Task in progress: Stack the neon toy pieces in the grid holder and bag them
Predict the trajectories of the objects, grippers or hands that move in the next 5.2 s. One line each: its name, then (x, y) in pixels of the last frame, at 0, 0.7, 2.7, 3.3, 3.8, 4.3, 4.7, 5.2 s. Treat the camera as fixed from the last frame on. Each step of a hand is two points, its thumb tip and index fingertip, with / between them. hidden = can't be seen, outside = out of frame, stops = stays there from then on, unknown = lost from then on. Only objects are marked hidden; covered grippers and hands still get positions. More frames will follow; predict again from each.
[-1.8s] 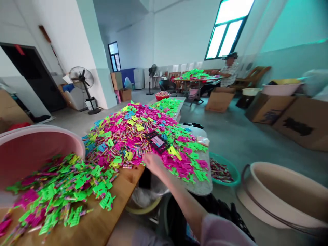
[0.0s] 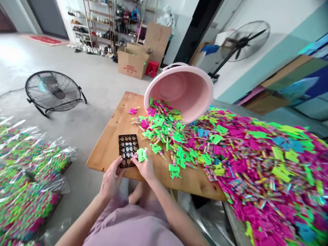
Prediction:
green toy piece: (142, 155) (121, 161) stops
pink toy piece: hidden hidden (146, 121) (137, 121) (120, 133) (122, 146) (114, 148) (115, 147)
right hand: (130, 158)/(131, 158) (123, 166)/(121, 164) (135, 125)/(133, 123) (140, 127)/(140, 126) (129, 141)/(126, 140) (115, 154)/(118, 151) (114, 154)/(115, 151) (121, 137)/(120, 138)

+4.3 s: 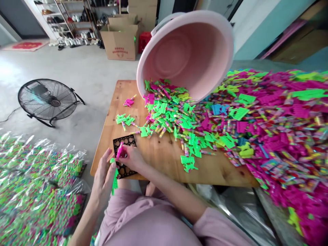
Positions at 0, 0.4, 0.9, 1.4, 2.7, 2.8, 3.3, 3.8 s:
green toy piece: (115, 171) (115, 169) (115, 168) (114, 166) (119, 165) stops
pink toy piece: (120, 150) (113, 154) (111, 156) (118, 153) (118, 149) stops
green toy piece: (121, 120) (121, 120) (121, 120) (121, 120) (118, 118) (113, 120) (121, 139) (117, 145)
left hand: (114, 164)/(110, 150) (115, 163)/(106, 147) (116, 164)/(94, 149) (116, 169)/(105, 158) (119, 151)/(110, 139) (120, 150)/(115, 140) (120, 157)/(114, 148) (119, 156)/(108, 143)
right hand: (116, 159)/(119, 156) (116, 159)/(117, 156) (119, 139)/(117, 141) (114, 159)/(114, 155) (121, 124)/(121, 119) (121, 128)/(121, 124) (118, 149)/(120, 145) (117, 151)/(118, 148)

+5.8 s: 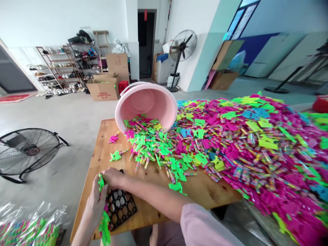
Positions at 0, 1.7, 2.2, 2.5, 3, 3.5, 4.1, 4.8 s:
pink toy piece: (113, 139) (105, 174) (101, 169) stops
pink toy piece: hidden hidden hidden (130, 155) (119, 162) (121, 202) (124, 191) (118, 205)
left hand: (105, 184)/(100, 176) (106, 184)/(103, 174) (106, 177)/(101, 169) (103, 193)/(91, 180) (108, 205)/(95, 190) (109, 203)/(96, 187) (104, 201)/(97, 187) (108, 201)/(96, 186)
right hand: (104, 189)/(104, 184) (106, 180)/(104, 177) (128, 162)/(125, 159) (124, 165)/(125, 159) (127, 166)/(130, 160) (115, 218)/(117, 210) (112, 211)/(119, 209) (110, 219)/(113, 214)

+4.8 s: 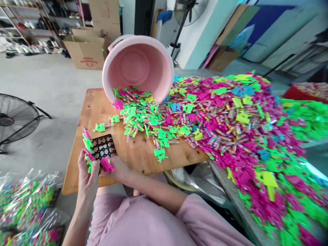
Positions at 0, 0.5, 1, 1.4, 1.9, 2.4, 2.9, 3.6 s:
green toy piece: (100, 128) (100, 128) (100, 128) (100, 128) (100, 128) (99, 128) (108, 135) (106, 140)
pink toy piece: (107, 165) (98, 167) (99, 172) stops
green toy piece: (160, 154) (160, 154) (159, 156) (117, 143) (102, 161) hidden hidden hidden
right hand: (100, 176)/(103, 172) (98, 175)/(100, 172) (159, 147)/(156, 148) (115, 155)/(114, 152) (100, 165)/(100, 161) (109, 126)/(105, 126) (110, 142)/(107, 142) (101, 148)/(108, 147)

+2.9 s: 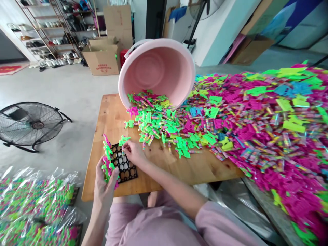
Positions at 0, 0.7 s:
green toy piece: (124, 141) (121, 148)
right hand: (125, 149)/(122, 149) (117, 156)/(123, 155)

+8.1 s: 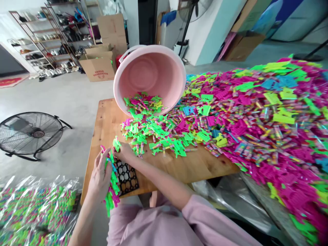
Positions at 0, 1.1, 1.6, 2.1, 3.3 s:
green toy piece: (117, 144) (109, 146) (109, 146) (109, 146) hidden
green toy piece: hidden (140, 148) (126, 172) (118, 177) hidden
left hand: (110, 160)/(109, 148) (109, 167)/(101, 151) (97, 169)/(106, 155) (108, 167)/(107, 154) (119, 163)/(120, 153)
right hand: (113, 153)/(114, 151) (136, 164)/(140, 160) (120, 181)/(122, 176) (124, 182)/(121, 176) (141, 149)/(136, 149)

